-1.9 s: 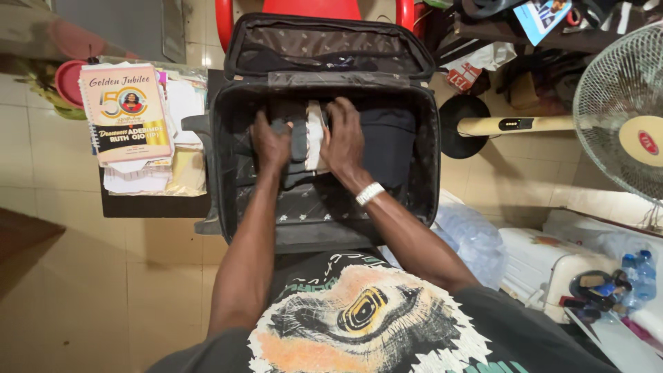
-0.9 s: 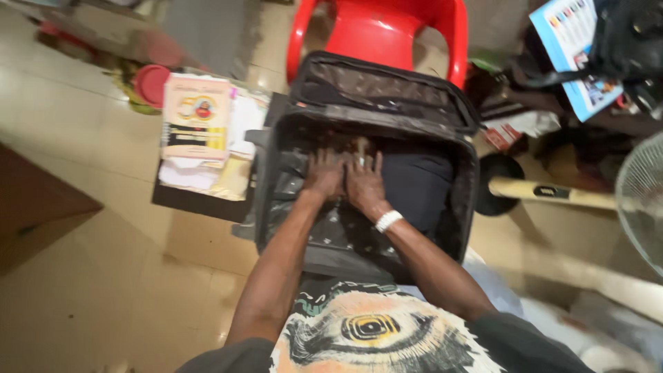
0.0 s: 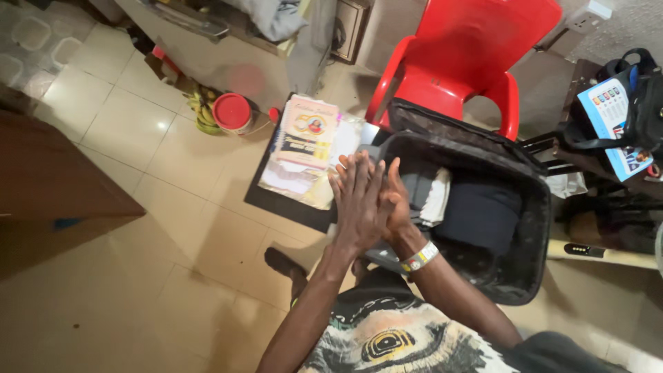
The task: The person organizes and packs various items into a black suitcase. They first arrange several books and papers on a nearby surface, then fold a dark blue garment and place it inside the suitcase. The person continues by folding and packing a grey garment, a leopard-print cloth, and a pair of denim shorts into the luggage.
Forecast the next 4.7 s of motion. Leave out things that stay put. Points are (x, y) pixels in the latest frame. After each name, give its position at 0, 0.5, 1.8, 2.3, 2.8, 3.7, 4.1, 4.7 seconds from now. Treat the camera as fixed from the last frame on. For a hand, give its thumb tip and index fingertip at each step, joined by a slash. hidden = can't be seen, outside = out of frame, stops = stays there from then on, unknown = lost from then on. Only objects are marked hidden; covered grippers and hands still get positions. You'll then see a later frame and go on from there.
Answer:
leopard-print cloth: hidden hidden outside outside outside outside (205, 93) (271, 275)
left hand: (395, 195)/(379, 161) (290, 181)/(276, 146) (187, 41)/(206, 42) (175, 24)/(195, 32) (167, 12)/(182, 19) (209, 69)/(214, 20) (241, 110)/(258, 115) (290, 223)/(303, 231)
right hand: (400, 162)/(355, 153) (297, 148)/(250, 148) (243, 20)/(220, 24) outside outside (250, 45)/(244, 46) (287, 123)/(274, 124) (299, 251)/(292, 259)

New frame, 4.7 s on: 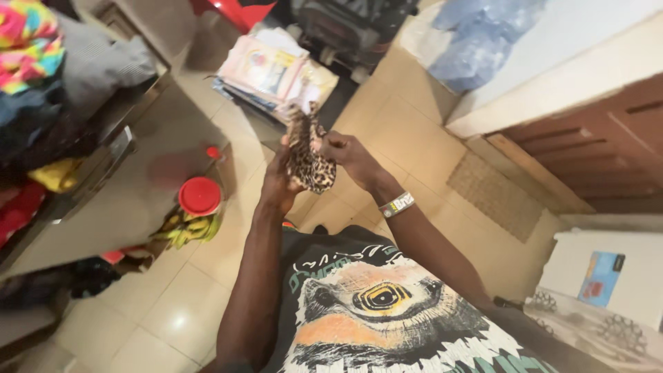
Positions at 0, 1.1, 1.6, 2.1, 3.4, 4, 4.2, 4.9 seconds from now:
leopard-print cloth: (310, 153) (437, 15) outside outside outside outside outside outside
left hand: (284, 143)/(301, 139) (376, 41)/(386, 38) (392, 5)/(391, 2) outside (362, 20)/(339, 21) (370, 29)/(350, 32) (369, 33)/(350, 36) outside
right hand: (316, 144)/(323, 156) (461, 54)/(455, 49) outside outside outside (330, 16)/(319, 9) (333, 13)/(318, 8) outside

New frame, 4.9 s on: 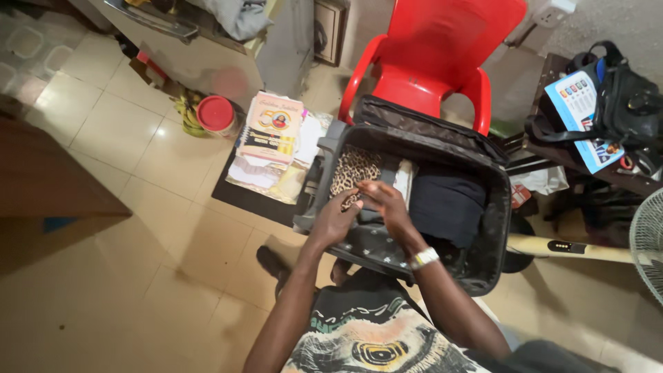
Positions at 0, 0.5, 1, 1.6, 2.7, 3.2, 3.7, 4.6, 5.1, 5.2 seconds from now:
blue denim shorts: hidden hidden hidden hidden outside outside outside (155, 1) (95, 106) (90, 131)
left hand: (359, 202)/(353, 189) (323, 214)/(308, 182) (244, 213)/(222, 189) (203, 184)/(187, 154) (167, 28)/(176, 28) outside outside (133, 10)/(154, 12) (129, 123)/(142, 71) (125, 141)/(146, 101)
right hand: (372, 186)/(362, 182) (325, 184)/(284, 183) (242, 182)/(220, 181) (159, 161)/(157, 152) outside outside outside outside (149, 89)/(146, 83) (148, 111)/(144, 103)

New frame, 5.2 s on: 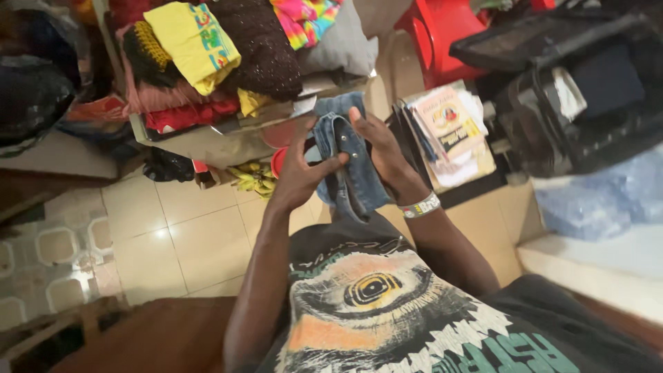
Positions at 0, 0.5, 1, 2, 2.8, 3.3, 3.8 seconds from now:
blue denim shorts: (347, 153) (399, 200) (454, 231) (583, 315) outside outside outside
left hand: (343, 159)/(323, 116) (328, 188)/(324, 172) (357, 197)/(355, 195) (581, 282)/(581, 272) outside outside outside
right hand: (354, 112)/(334, 113) (460, 162)/(455, 152) (525, 213)/(511, 207) (585, 314)/(572, 305) outside outside outside

